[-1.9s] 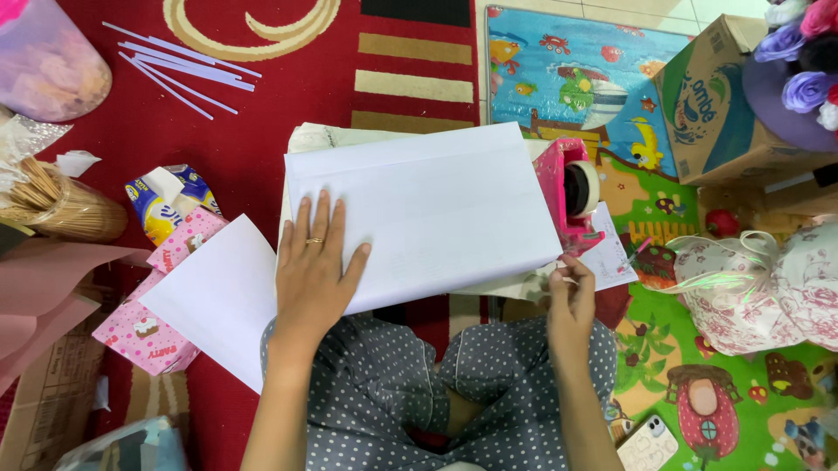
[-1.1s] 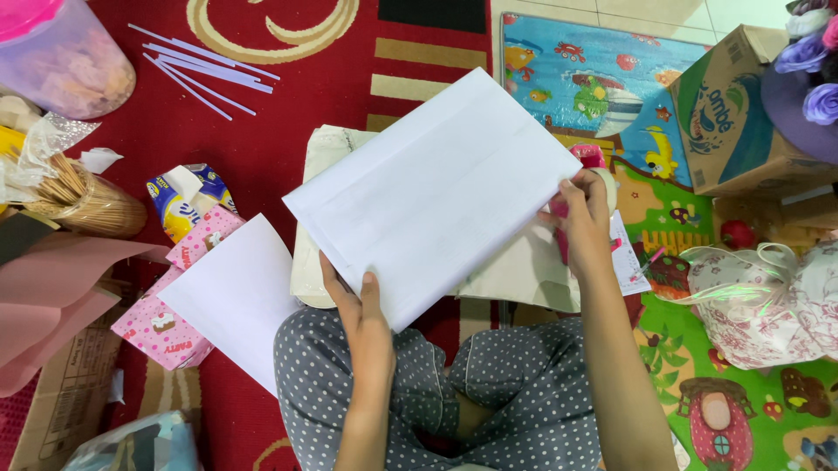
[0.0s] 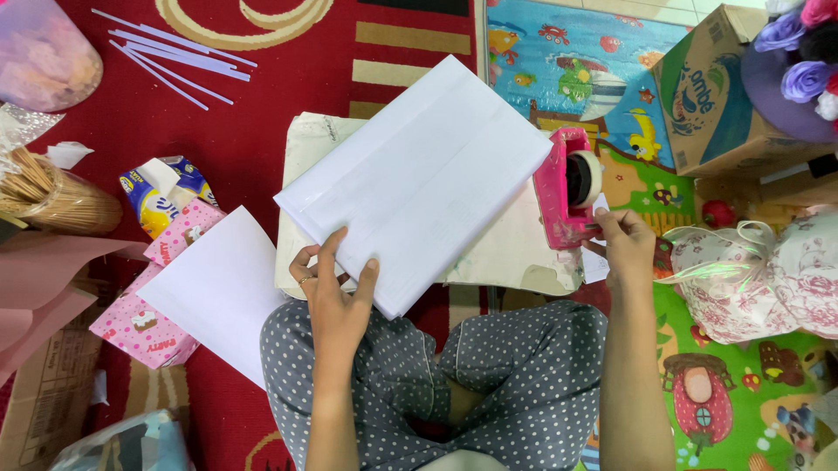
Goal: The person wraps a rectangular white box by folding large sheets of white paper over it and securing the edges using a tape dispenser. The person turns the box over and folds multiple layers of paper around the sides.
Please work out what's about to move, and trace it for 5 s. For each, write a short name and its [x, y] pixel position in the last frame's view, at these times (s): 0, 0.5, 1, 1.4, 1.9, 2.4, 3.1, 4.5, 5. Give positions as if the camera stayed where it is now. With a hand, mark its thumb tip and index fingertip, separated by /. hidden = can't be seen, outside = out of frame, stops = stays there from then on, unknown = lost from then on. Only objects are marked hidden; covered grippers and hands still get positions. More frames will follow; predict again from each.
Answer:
white paper-covered box: [414, 186] [412, 183] [414, 186] [406, 192] [398, 189] [396, 187] [399, 185] [410, 256] [410, 256]
white paper sheet: [217, 290] [217, 290] [217, 290] [217, 290] [217, 290] [217, 290] [217, 290] [187, 310] [42, 376]
left hand: [376, 265]/[348, 236] [374, 266]/[347, 237] [374, 268]/[345, 239] [372, 270]/[341, 239] [369, 273]/[318, 238] [368, 273]/[310, 239] [366, 273]/[308, 239] [202, 353]/[200, 350] [208, 380]/[151, 373]
right hand: [598, 209]/[597, 218] [592, 244]/[597, 256] [592, 252]/[595, 264] [552, 235]/[543, 250] [352, 250]/[368, 261] [353, 251]/[370, 256] [340, 258]/[380, 244] [268, 362]/[264, 359] [319, 391]/[296, 310]

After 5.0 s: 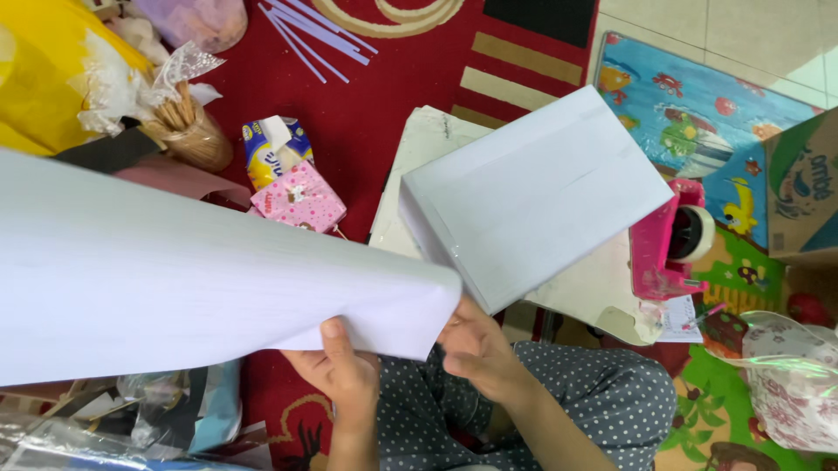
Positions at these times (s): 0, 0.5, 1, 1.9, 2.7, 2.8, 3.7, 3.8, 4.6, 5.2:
white paper-covered box: [540, 196] [540, 196] [540, 196] [540, 196] [540, 196] [540, 196] [540, 196] [540, 196] [519, 273] [512, 278]
white paper sheet: [209, 281] [515, 185] [491, 108] [517, 194] [512, 201] [512, 200] [512, 204] [513, 204] [509, 207] [506, 213]
left hand: [330, 324]/[277, 305] [381, 230]/[376, 243] [443, 209]/[438, 229] [426, 202]/[416, 220] [423, 219]/[411, 232] [423, 218]/[413, 231] [428, 215]/[415, 227] [428, 215]/[414, 227] [546, 306]/[512, 247] [538, 304]/[511, 257]
right hand: [444, 361]/[422, 283] [644, 189]/[656, 161] [645, 123]/[656, 102] [633, 211]/[640, 205] [629, 213]/[636, 207] [631, 213]/[637, 207] [633, 217]/[638, 208] [632, 216]/[638, 208] [626, 222]/[633, 213] [620, 213]/[641, 211]

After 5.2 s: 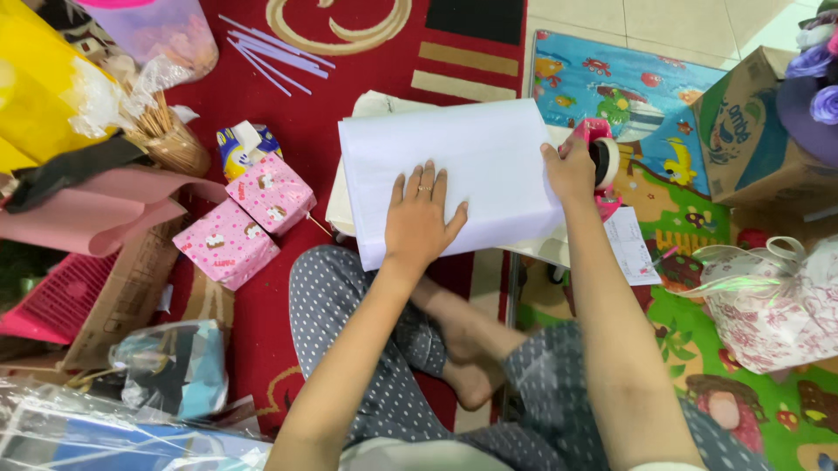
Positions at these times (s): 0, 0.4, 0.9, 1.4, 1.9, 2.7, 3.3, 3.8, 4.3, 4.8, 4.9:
white paper-covered box: [453, 203] [456, 194] [448, 183] [452, 179] [449, 172] [459, 154] stops
white paper sheet: [445, 154] [448, 148] [440, 144] [441, 142] [439, 142] [445, 133] stops
left hand: [466, 205]/[442, 174] [464, 196]/[445, 171] [504, 183]/[495, 159] [524, 174]/[518, 151] [523, 168]/[519, 146] [524, 169]/[521, 144] [524, 171]/[521, 144] [525, 172]/[522, 146] [525, 173]/[520, 147] [533, 170]/[523, 146] [537, 168]/[526, 147]
right hand: [545, 145]/[565, 144] [548, 146]/[552, 158] [544, 142]/[546, 160] [527, 140]/[548, 151] [548, 142]/[548, 157] [641, 184]/[638, 179] [614, 187]/[613, 194] [608, 200]/[608, 209] [610, 197]/[611, 207] [611, 202]/[613, 206] [609, 211]/[610, 210]

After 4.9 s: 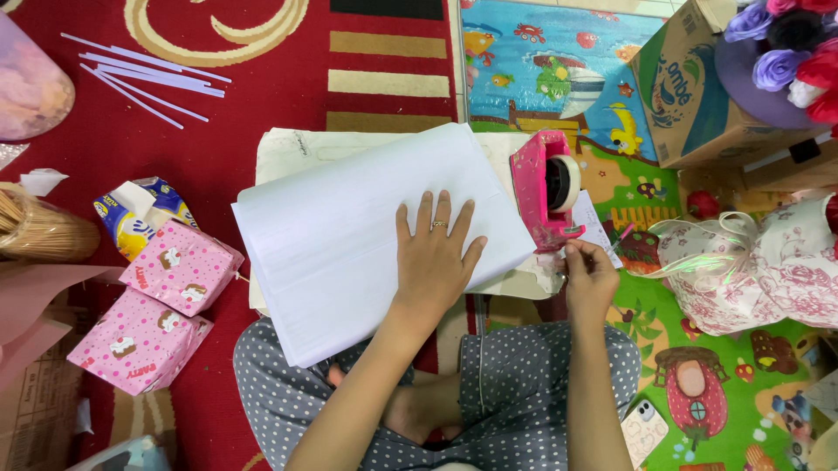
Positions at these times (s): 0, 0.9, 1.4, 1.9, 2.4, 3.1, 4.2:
left hand: [485, 238]/[468, 204] [480, 232]/[472, 204] [479, 235]/[471, 204] [480, 234]/[473, 204] [479, 233]/[472, 202] [468, 242]/[451, 205] [285, 270]/[215, 240]
right hand: [568, 247]/[570, 244] [574, 248]/[579, 241] [592, 253]/[589, 229] [504, 187]/[487, 168] [490, 197]/[480, 170] [501, 184]/[495, 178] [505, 257]/[525, 236]

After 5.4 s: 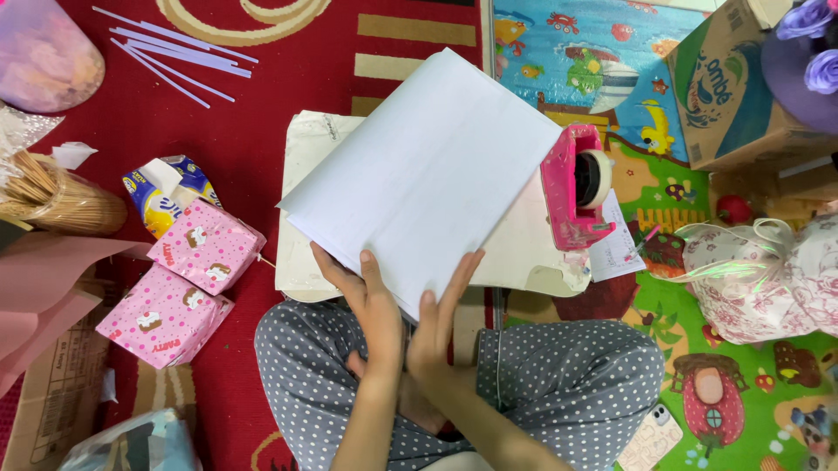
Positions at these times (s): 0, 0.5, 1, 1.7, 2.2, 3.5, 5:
white paper-covered box: [427, 190] [424, 193] [421, 195] [418, 196] [418, 196] [416, 200] [393, 205]
white paper sheet: [395, 160] [395, 162] [393, 164] [388, 166] [389, 166] [387, 171] [366, 174]
left hand: [360, 253]/[311, 243] [370, 251]/[285, 227] [367, 246]/[279, 219] [372, 253]/[282, 223] [371, 256]/[278, 225] [359, 261]/[278, 233] [343, 260]/[272, 224]
right hand: [435, 290]/[479, 257] [565, 272]/[565, 262] [604, 212]/[599, 221] [604, 227]/[609, 234] [597, 241]/[599, 252] [627, 239]/[625, 243] [365, 273]/[337, 245]

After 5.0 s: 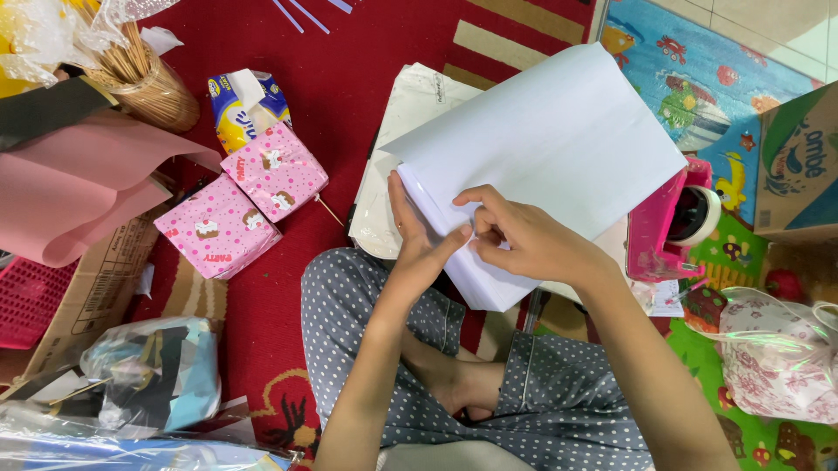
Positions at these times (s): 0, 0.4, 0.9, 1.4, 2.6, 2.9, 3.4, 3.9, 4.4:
white paper-covered box: [534, 186] [536, 184] [535, 185] [531, 174] [577, 194] [581, 194] [601, 198] stops
white paper sheet: [517, 147] [518, 144] [516, 143] [522, 137] [583, 181] [587, 180] [607, 185] stops
left hand: [470, 226]/[392, 169] [469, 227]/[392, 171] [473, 226]/[394, 180] [469, 203]/[406, 172] [462, 235]/[440, 139] [460, 238]/[441, 148] [486, 224]/[462, 160] [507, 210]/[474, 190] [488, 196]/[468, 199]
right hand: [480, 246]/[461, 210] [472, 246]/[485, 188] [530, 190]/[544, 151] [658, 140]/[668, 139] [598, 252]/[697, 216] [618, 245]/[694, 209] [677, 222]/[774, 182] [690, 223]/[743, 210] [709, 216]/[759, 212]

